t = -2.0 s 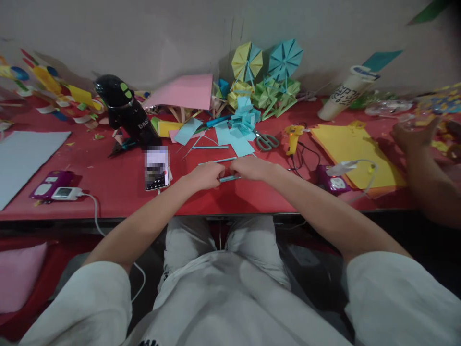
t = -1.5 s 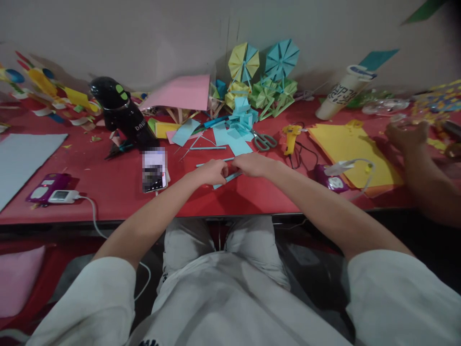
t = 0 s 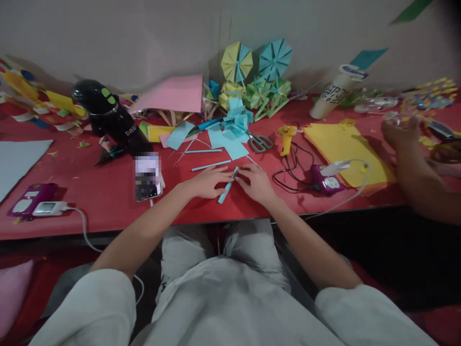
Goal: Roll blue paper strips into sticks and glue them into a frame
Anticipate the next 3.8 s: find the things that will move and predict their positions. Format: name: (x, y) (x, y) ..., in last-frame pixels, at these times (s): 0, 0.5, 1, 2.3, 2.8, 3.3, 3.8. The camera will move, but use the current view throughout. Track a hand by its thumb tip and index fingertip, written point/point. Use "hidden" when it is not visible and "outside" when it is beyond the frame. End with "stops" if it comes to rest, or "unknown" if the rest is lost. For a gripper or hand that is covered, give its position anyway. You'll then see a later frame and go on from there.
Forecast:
yellow glue gun: (287, 137) (287, 137) hidden (257, 165) (255, 165) (256, 168) (254, 172)

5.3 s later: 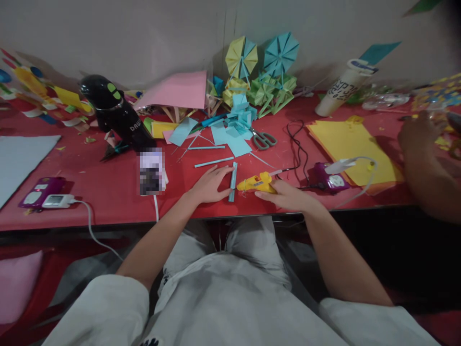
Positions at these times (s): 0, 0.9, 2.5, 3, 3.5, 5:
yellow glue gun: (258, 184) (256, 191) hidden (292, 142) stops
right hand: (254, 193)/(267, 197) (254, 203)/(265, 206) unknown

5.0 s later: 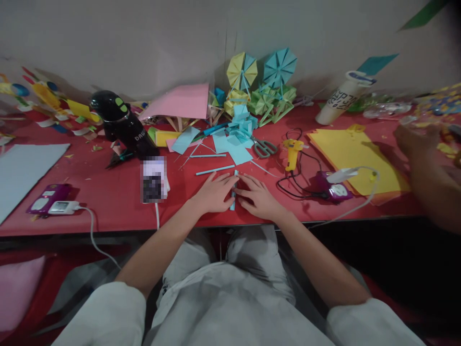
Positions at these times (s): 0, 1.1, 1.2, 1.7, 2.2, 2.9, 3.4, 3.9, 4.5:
right hand: (241, 200)/(231, 190) (245, 198)/(234, 192) (245, 198)/(234, 192) (248, 196)/(237, 190) (250, 194)/(239, 187) (246, 180)/(238, 172) stops

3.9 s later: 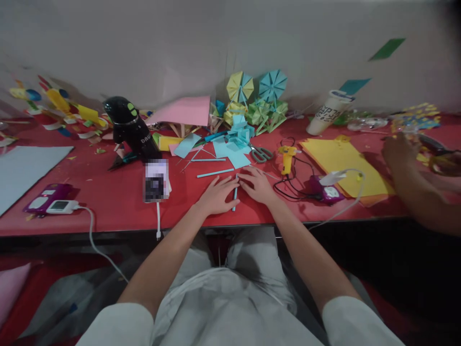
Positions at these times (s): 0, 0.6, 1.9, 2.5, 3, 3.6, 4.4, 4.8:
flat blue paper strip: (237, 155) (237, 155) (237, 155) (237, 155) (237, 155) (237, 156) (239, 150) (253, 144)
right hand: (241, 182)/(236, 175) (242, 181)/(234, 175) (241, 182)/(235, 174) (242, 182)/(234, 174) (241, 182)/(235, 174) (243, 159)/(244, 157) (250, 155)/(249, 154) (264, 153)/(262, 156)

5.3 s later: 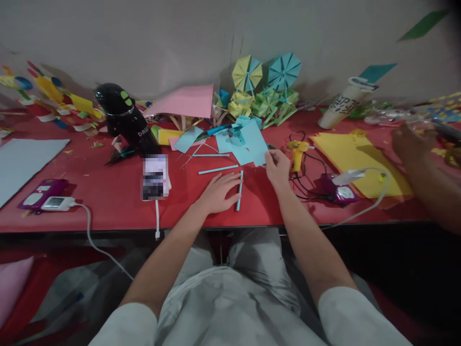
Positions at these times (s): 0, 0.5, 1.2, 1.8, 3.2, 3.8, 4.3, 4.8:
left hand: (239, 194)/(243, 183) (239, 196)/(237, 196) (240, 197)/(244, 187) stops

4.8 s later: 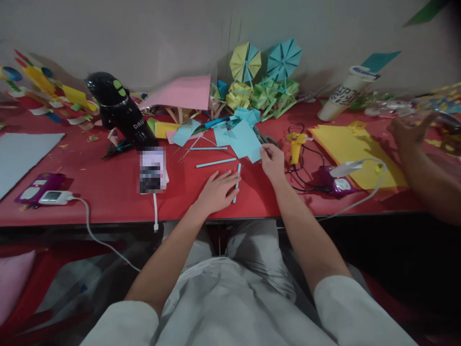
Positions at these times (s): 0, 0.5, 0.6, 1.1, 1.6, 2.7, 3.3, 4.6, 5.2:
flat blue paper strip: (249, 140) (249, 140) (249, 140) (248, 141) (248, 140) (243, 141) (233, 162) (234, 165) (233, 168)
left hand: (236, 189)/(243, 179) (237, 189)/(242, 179) (237, 189)/(242, 179) (236, 189)/(242, 178) (237, 189)/(241, 179) (219, 143)/(211, 132) (221, 155)/(221, 153) (226, 159)/(227, 159) (229, 163)/(228, 160)
right hand: (259, 147)/(258, 150) (259, 147)/(258, 149) (259, 147)/(259, 149) (259, 147)/(258, 149) (259, 148)/(258, 149) (255, 147)/(255, 152) (244, 158)/(243, 157) (240, 160)/(240, 159) (237, 163)/(235, 160)

